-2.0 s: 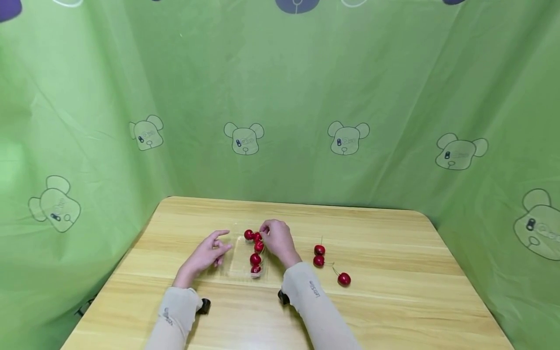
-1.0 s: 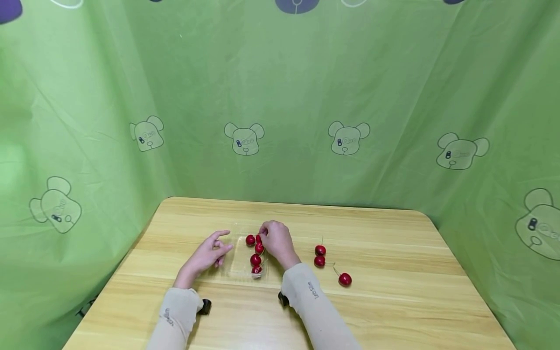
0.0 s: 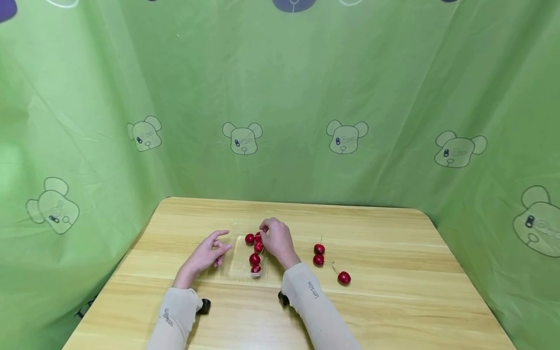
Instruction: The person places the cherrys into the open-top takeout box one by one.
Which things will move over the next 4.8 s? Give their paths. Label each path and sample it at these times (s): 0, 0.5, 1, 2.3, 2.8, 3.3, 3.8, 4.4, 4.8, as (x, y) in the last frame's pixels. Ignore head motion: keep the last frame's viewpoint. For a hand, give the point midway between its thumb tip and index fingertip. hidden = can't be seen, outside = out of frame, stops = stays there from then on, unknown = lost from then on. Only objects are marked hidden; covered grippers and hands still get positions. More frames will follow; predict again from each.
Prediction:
red cherry: (318, 261) (318, 261) (318, 261) (318, 261) (318, 261) (318, 261) (318, 257) (317, 252) (314, 244)
right hand: (275, 231) (278, 226) (303, 230) (350, 254) (346, 258) (343, 261) (343, 260) (341, 254) (338, 247)

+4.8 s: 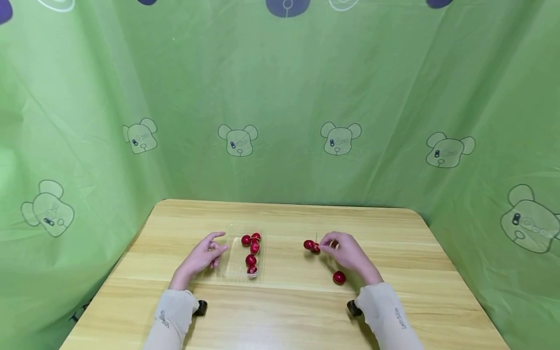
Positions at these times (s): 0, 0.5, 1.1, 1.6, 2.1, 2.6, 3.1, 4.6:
red cherry: (309, 244) (296, 238) (275, 232) (261, 234) (250, 237) (244, 241) (243, 244) (243, 249)
right hand: (333, 247) (320, 240) (298, 232) (285, 233) (274, 236) (267, 239) stops

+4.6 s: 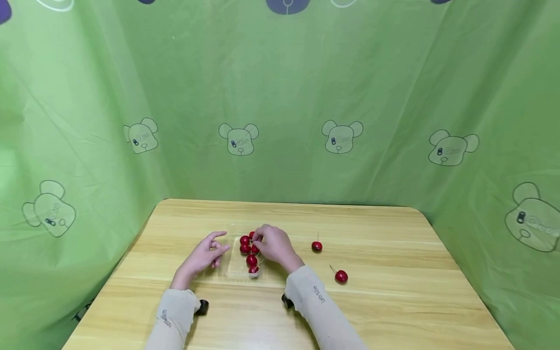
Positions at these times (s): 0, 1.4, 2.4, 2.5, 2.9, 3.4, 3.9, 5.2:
red cherry: (341, 277) (341, 277) (328, 270) (327, 269) (322, 266) (312, 260) (302, 256) (266, 246)
right hand: (268, 241) (344, 262) (351, 267) (351, 266) (347, 261) (338, 257) (327, 251) (291, 242)

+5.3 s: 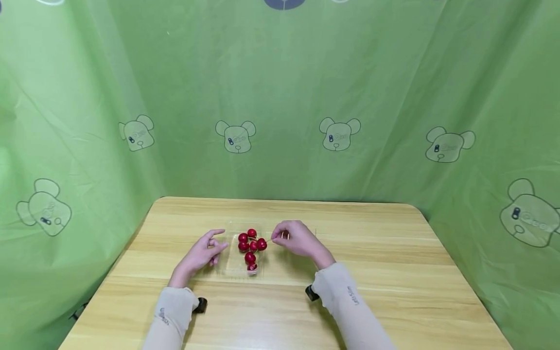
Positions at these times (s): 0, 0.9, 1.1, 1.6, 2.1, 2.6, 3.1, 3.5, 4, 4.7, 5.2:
red cherry: (262, 244) (243, 248) (241, 250) (239, 250) (238, 251) (240, 254) stops
right hand: (286, 239) (268, 243) (266, 244) (264, 245) (263, 246) (264, 249) (266, 249) (265, 249) (265, 244) (292, 234) (322, 229)

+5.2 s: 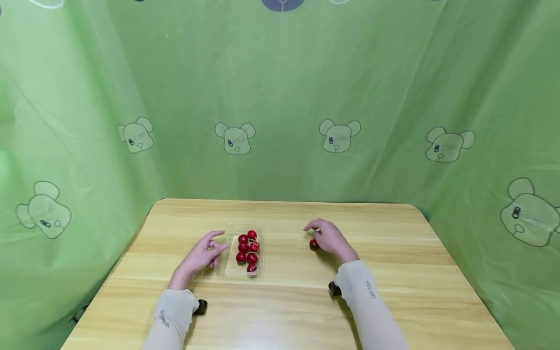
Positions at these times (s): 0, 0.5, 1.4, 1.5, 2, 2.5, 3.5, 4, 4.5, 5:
red cherry: (314, 244) (314, 244) (313, 243) (314, 243) (315, 242) (316, 240) (316, 234) (314, 234) (309, 235) (299, 234)
right hand: (322, 230) (330, 237) (337, 245) (338, 245) (339, 246) (339, 244) (339, 238) (336, 236) (331, 236) (323, 236)

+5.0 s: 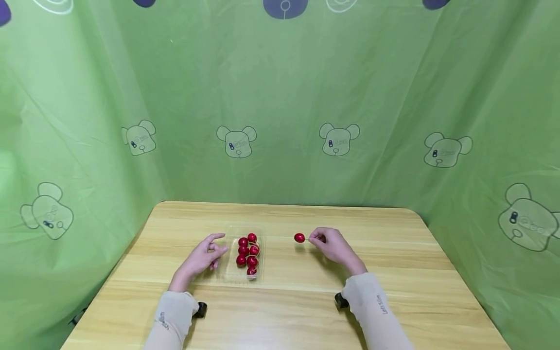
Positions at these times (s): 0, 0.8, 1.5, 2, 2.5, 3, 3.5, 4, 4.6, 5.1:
red cherry: (299, 237) (289, 242) (284, 243) (269, 247) (259, 248) (248, 257) (242, 261) (242, 264) stops
right hand: (323, 239) (312, 241) (307, 241) (292, 244) (281, 245) (268, 253) (264, 259) (263, 262) stops

